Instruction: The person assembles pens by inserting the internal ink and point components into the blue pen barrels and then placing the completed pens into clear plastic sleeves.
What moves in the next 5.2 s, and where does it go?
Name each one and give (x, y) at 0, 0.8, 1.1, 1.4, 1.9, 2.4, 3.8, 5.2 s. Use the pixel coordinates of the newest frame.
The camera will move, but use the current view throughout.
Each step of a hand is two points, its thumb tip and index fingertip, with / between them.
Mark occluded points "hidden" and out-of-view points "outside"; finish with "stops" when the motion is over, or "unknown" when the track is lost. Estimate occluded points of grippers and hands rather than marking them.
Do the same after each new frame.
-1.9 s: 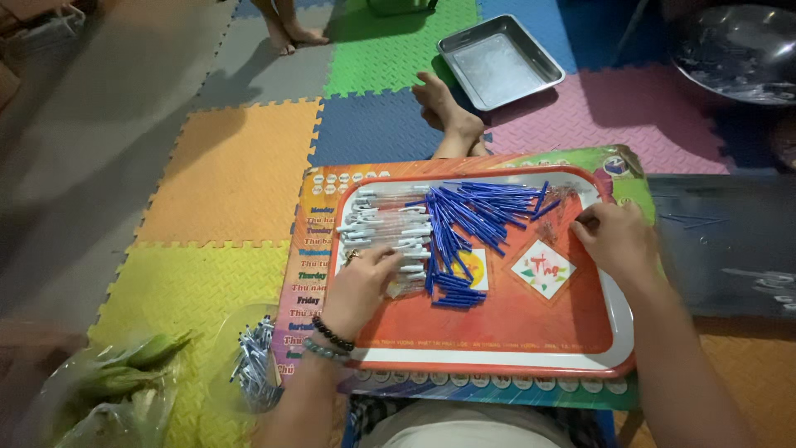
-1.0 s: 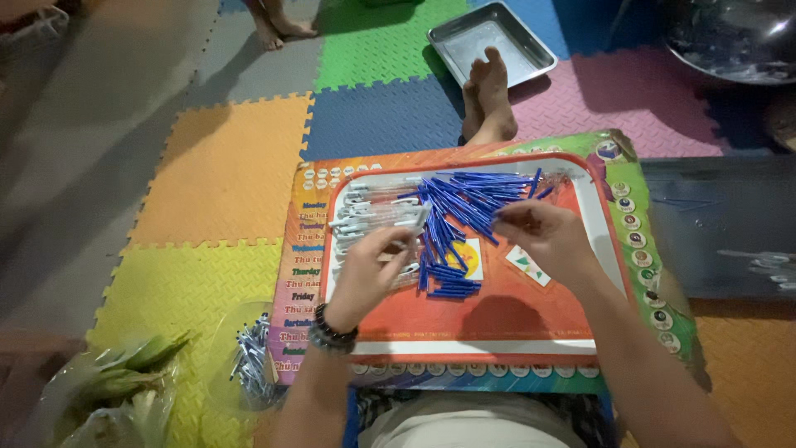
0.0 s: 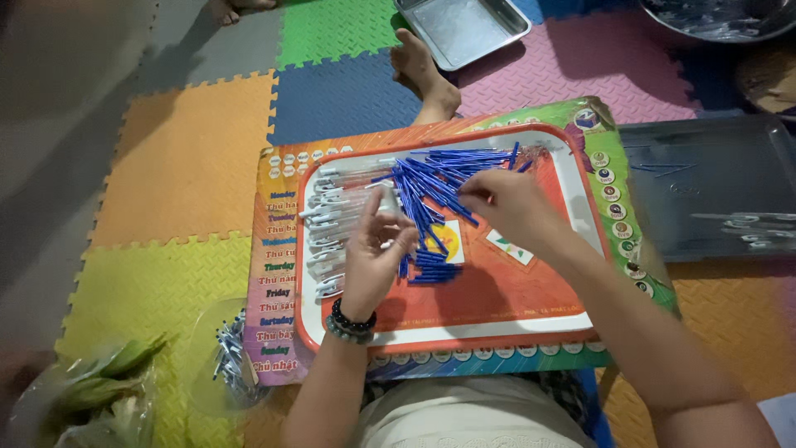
clear pen barrel with white clip: (398, 221) (413, 240) (425, 251) (425, 250) (411, 240) (424, 253) (435, 249) (365, 225)
thin blue ink refill: hidden (430, 203) (443, 158) (437, 172) hidden hidden hidden hidden
short blue pen tube: hidden hidden hidden hidden hidden (443, 183) (444, 216) hidden
left hand: (414, 230)/(379, 187) (415, 236)/(415, 212) (431, 246)/(432, 218) (432, 244)/(433, 220) (412, 234)/(412, 207) (430, 245)/(426, 215) (441, 251)/(441, 224) (376, 248)/(374, 222)
right hand: (461, 204)/(460, 193) (433, 205)/(439, 202) (440, 175)/(444, 167) (438, 185)/(437, 177) (436, 246)/(441, 236) (443, 192)/(450, 155) (447, 200)/(447, 197) (511, 143)/(518, 135)

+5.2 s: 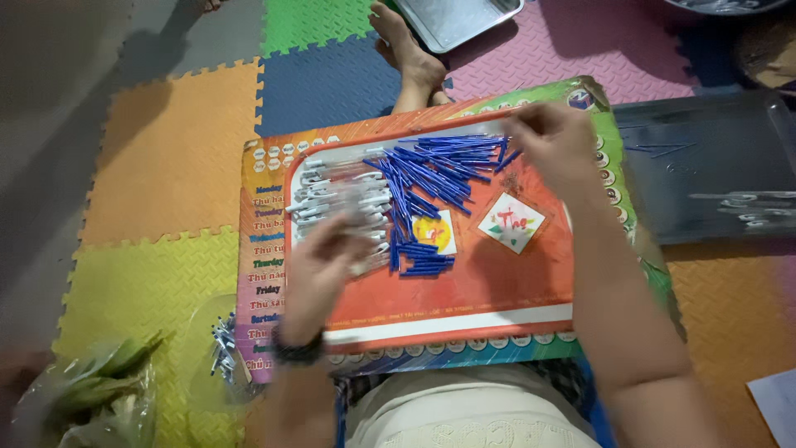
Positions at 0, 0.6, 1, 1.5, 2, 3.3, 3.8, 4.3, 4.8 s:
clear pen barrel with white clip: (351, 218) (224, 350) hidden hidden hidden hidden hidden hidden hidden
clear pen barrel with white clip: hidden hidden (342, 265) (372, 235) (426, 237) (404, 240) (412, 246) stops
thin blue ink refill: hidden hidden hidden hidden hidden (437, 190) (439, 153) hidden hidden
left hand: (363, 241)/(360, 214) (222, 355)/(216, 350) (333, 272)/(341, 248) (373, 235)/(376, 219) (429, 234)/(426, 209) (412, 232)/(407, 211) (419, 243)/(417, 219) (417, 241)/(413, 216) (413, 238)/(404, 203)
right hand: (501, 126)/(509, 118) (523, 156)/(532, 156) (522, 159)/(529, 151) (472, 155)/(478, 138) (429, 192)/(435, 181) (438, 198)/(436, 189) (434, 174)/(432, 170) (452, 196)/(456, 188) (454, 214)/(461, 207)

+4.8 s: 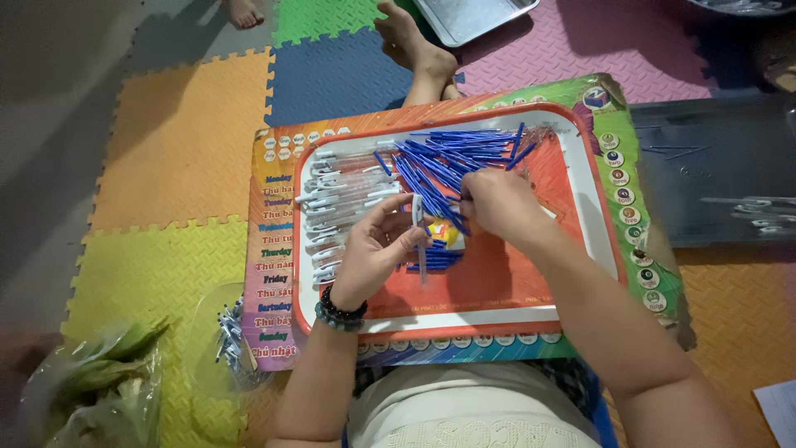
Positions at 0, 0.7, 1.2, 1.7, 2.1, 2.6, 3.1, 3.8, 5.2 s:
clear pen barrel with white clip: (419, 236) (427, 244) (423, 242) (420, 238) (422, 222) (422, 222) (404, 212) (227, 326) hidden
short blue pen tube: hidden (435, 179) (433, 191) (433, 198) (432, 202) (431, 203) hidden hidden hidden
left hand: (422, 229)/(414, 194) (435, 241)/(432, 211) (429, 236)/(431, 211) (427, 231)/(427, 208) (422, 232)/(426, 217) (420, 231)/(425, 217) (406, 224)/(405, 204) (242, 340)/(236, 332) (351, 245)/(336, 219)
right hand: (463, 208)/(470, 202) (437, 187)/(438, 159) (440, 175)/(437, 167) (437, 185)/(435, 179) (444, 174)/(445, 172) (444, 178)/(443, 177) (526, 123)/(533, 112) (520, 177)/(529, 183) (443, 202)/(436, 190)

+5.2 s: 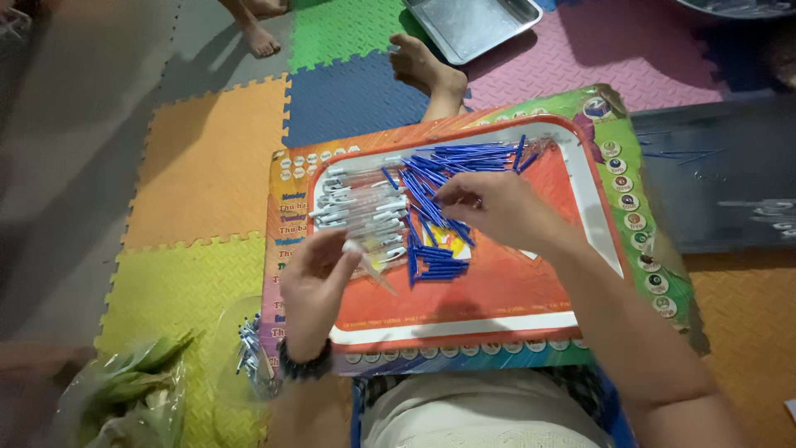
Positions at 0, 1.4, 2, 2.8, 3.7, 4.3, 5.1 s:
clear pen barrel with white clip: (368, 265) (440, 246) (432, 243) (421, 238) (442, 255) (437, 244) (446, 255)
short blue pen tube: hidden hidden hidden hidden (475, 243) (470, 224) (463, 200)
left hand: (359, 254)/(345, 230) (443, 235)/(441, 208) (432, 228)/(432, 200) (413, 217)/(408, 187) (447, 242)/(445, 212) (434, 233)/(431, 200) (448, 239)/(452, 220)
right hand: (446, 211)/(439, 200) (445, 203)/(450, 192) (448, 196)/(442, 192) (453, 219)/(458, 211) (446, 210)/(447, 199) (485, 257)/(480, 251) (466, 186)/(470, 169)

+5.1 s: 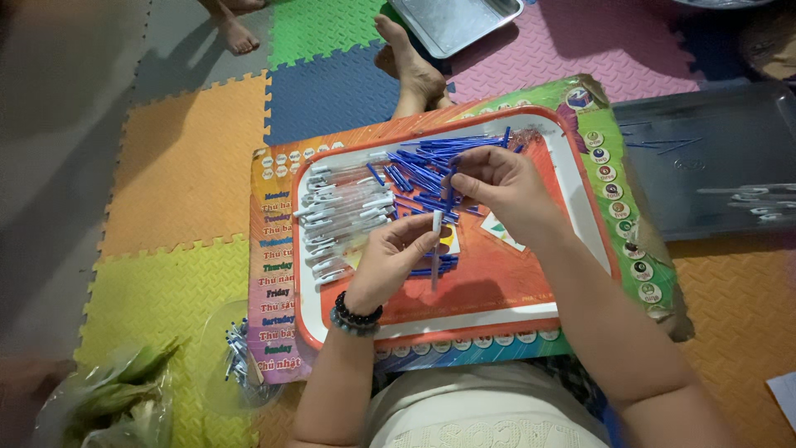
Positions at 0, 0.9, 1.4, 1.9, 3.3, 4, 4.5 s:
clear pen barrel with white clip: (435, 249) (429, 250) (430, 249) (431, 249) (440, 228) (439, 228) hidden
left hand: (436, 232)/(440, 214) (434, 229)/(439, 211) (434, 232)/(440, 214) (435, 232)/(442, 217) (435, 241)/(444, 229) (433, 240)/(443, 228) (318, 246)/(310, 229)
right hand: (453, 178)/(456, 161) (448, 202)/(445, 197) (442, 190)/(441, 164) (445, 186)/(447, 182) (454, 176)/(454, 182) (456, 178)/(456, 181) (509, 154)/(515, 151)

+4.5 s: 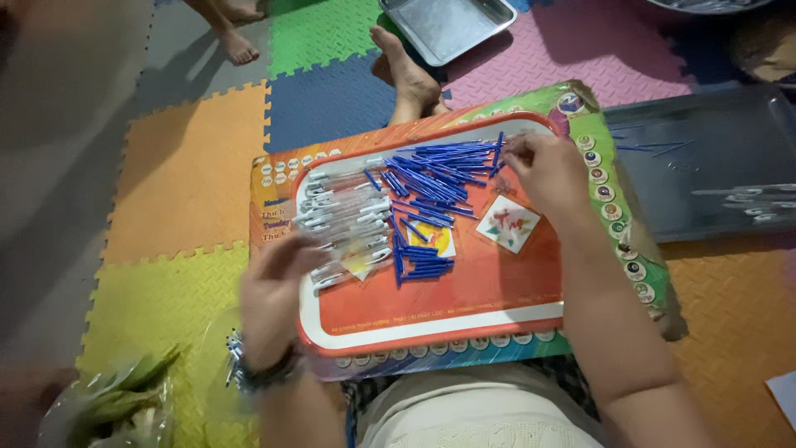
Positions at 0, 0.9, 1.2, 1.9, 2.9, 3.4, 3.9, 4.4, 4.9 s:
clear pen barrel with white clip: (338, 279) (332, 279) (338, 278) (422, 241) (417, 256) (405, 243) (410, 245) (426, 264) (425, 264)
thin blue ink refill: hidden hidden hidden hidden hidden hidden (438, 204) (433, 174) (434, 176)
left hand: (315, 252)/(308, 236) (316, 293)/(316, 280) (327, 290)/(323, 280) (414, 221)/(415, 200) (413, 233)/(414, 217) (395, 225)/(395, 201) (406, 234)/(404, 210) (429, 249)/(432, 225) (427, 249)/(433, 226)
right hand: (503, 159)/(509, 157) (498, 187)/(502, 180) (486, 186)/(495, 180) (448, 184)/(455, 172) (431, 204)/(429, 192) (433, 225)/(437, 223) (438, 214)/(440, 203) (433, 201)/(450, 132) (435, 211)/(450, 133)

